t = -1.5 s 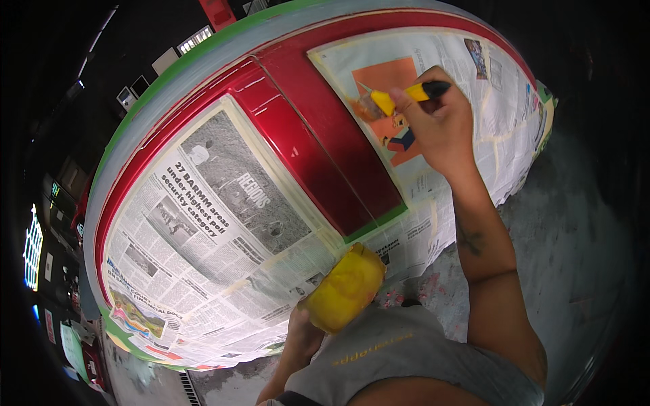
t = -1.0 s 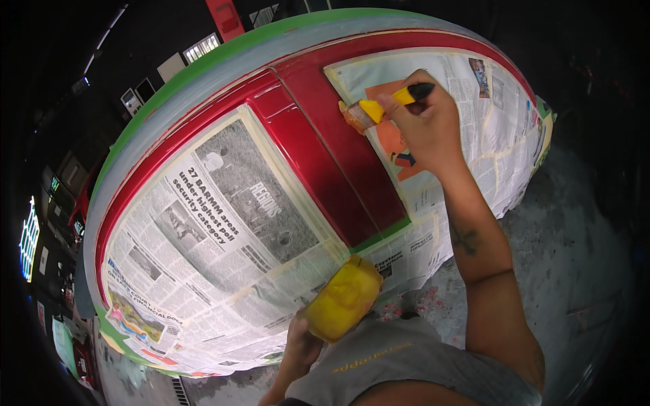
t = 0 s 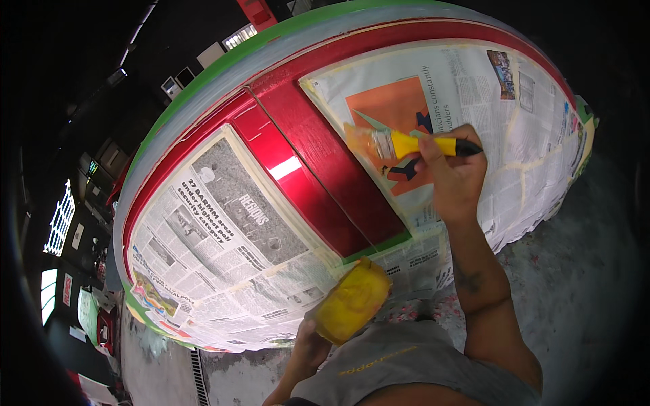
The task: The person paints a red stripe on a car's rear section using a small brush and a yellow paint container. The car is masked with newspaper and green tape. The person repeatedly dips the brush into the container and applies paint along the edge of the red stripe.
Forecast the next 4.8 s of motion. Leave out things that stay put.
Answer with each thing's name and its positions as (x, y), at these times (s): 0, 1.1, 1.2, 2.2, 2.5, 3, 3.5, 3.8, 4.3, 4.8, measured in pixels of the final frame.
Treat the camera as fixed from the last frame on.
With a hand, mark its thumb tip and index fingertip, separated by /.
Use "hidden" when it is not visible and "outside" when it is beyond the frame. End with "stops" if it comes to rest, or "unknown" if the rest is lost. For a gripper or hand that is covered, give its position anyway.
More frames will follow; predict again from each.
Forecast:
yellow-handled paintbrush: (408, 145) (404, 300) (410, 308) (461, 256) (471, 236) (465, 246) (444, 196) (415, 191) (394, 177) (381, 126)
yellow plastic container: (350, 301) (360, 302) (360, 301) (375, 313) (405, 293) (437, 283) (423, 284) (407, 296) (392, 298) (387, 301)
left hand: (312, 320)/(336, 298) (332, 330)/(344, 304) (331, 330)/(343, 306) (360, 352)/(356, 326) (397, 334)/(389, 316) (434, 319)/(418, 310) (413, 324)/(404, 304) (390, 335)/(386, 313) (365, 330)/(371, 314) (360, 333)/(367, 315)
right hand: (417, 141)/(430, 145) (414, 311)/(419, 296) (419, 318)/(425, 307) (480, 252)/(476, 245) (479, 240)/(477, 224) (465, 254)/(464, 243) (455, 189)/(452, 182) (416, 195)/(419, 188) (398, 176)/(403, 168) (383, 131)/(392, 126)

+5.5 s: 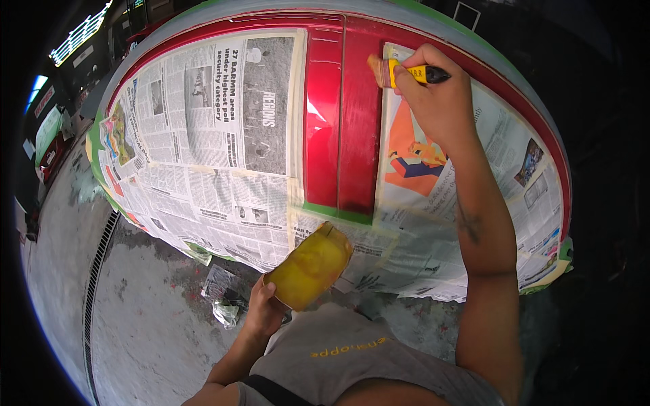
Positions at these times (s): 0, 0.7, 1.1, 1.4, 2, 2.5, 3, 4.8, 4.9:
yellow-handled paintbrush: (402, 73) (370, 127) (362, 64) (363, 81) (387, 174) (367, 226) (397, 175) (341, 182) (341, 182)
yellow plastic container: (310, 267) (306, 266) (299, 267) (293, 269) (297, 265) (294, 262) (291, 262) (295, 266) (291, 267)
left hand: (271, 283)/(288, 265) (267, 283)/(283, 266) (260, 286)/(277, 267) (258, 287)/(276, 268) (261, 285)/(276, 265) (258, 284)/(272, 263) (252, 281)/(266, 268) (261, 282)/(273, 271) (257, 284)/(271, 273)
right hand: (393, 70)/(403, 72) (370, 129)/(380, 126) (363, 75)/(353, 64) (381, 106)/(369, 102) (391, 186)/(391, 175) (376, 246)/(370, 243) (394, 191)/(404, 179) (354, 199)/(350, 192) (353, 196)/(347, 190)

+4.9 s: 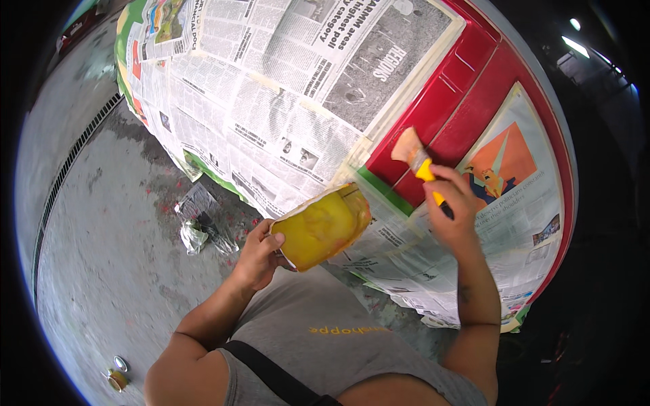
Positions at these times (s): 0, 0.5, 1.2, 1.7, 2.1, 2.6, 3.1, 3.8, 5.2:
yellow-handled paintbrush: (422, 170) (408, 169) (406, 188) (394, 183) (388, 186) (381, 184) (376, 181) (368, 177) (388, 154)
yellow plastic container: (320, 226) (307, 221) (292, 215) (291, 217) (288, 216) (290, 217) (285, 216) (277, 210) (271, 204)
left hand: (280, 234)/(289, 224) (265, 227)/(276, 219) (250, 224)/(262, 218) (248, 224)/(261, 218) (245, 224)/(259, 217) (246, 225)/(261, 218) (242, 224)/(258, 217) (234, 215)/(252, 212) (229, 207)/(247, 205)
right hand: (425, 187)/(428, 180) (411, 182)/(415, 171) (413, 195)/(415, 185) (403, 192)/(400, 180) (399, 197)/(394, 186) (391, 195)/(384, 185) (378, 190)/(380, 175) (374, 178)/(375, 164) (387, 165)/(386, 156)

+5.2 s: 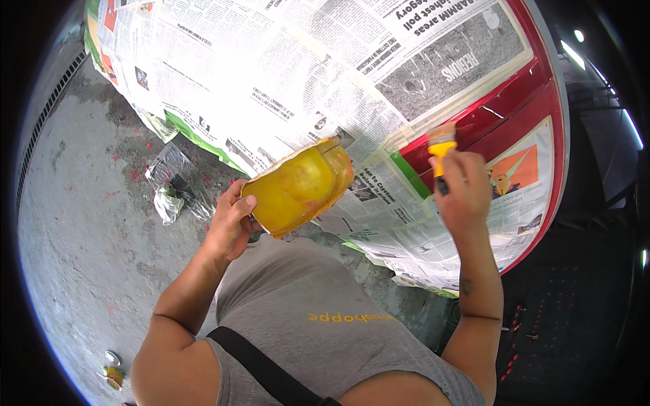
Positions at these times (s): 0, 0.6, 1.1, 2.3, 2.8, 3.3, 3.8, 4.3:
yellow-handled paintbrush: (441, 155) (533, 99) (519, 111) (548, 96) (486, 145) (528, 114) (453, 178) (424, 183)
yellow plastic container: (299, 188) (298, 188) (300, 186) (305, 194) (299, 197) (303, 198) (307, 197) (315, 201)
left hand: (252, 195)/(263, 185) (252, 197)/(264, 185) (256, 194)/(267, 183) (259, 204)/(277, 184) (251, 206)/(272, 183) (256, 205)/(276, 185) (257, 207)/(270, 190) (271, 219)/(280, 187)
right hand: (436, 164)/(441, 158) (530, 107)/(538, 101) (516, 116)/(528, 107) (548, 101)/(557, 104) (476, 154)/(488, 151) (527, 117)/(535, 129) (450, 188)/(460, 188) (413, 197)/(424, 193)

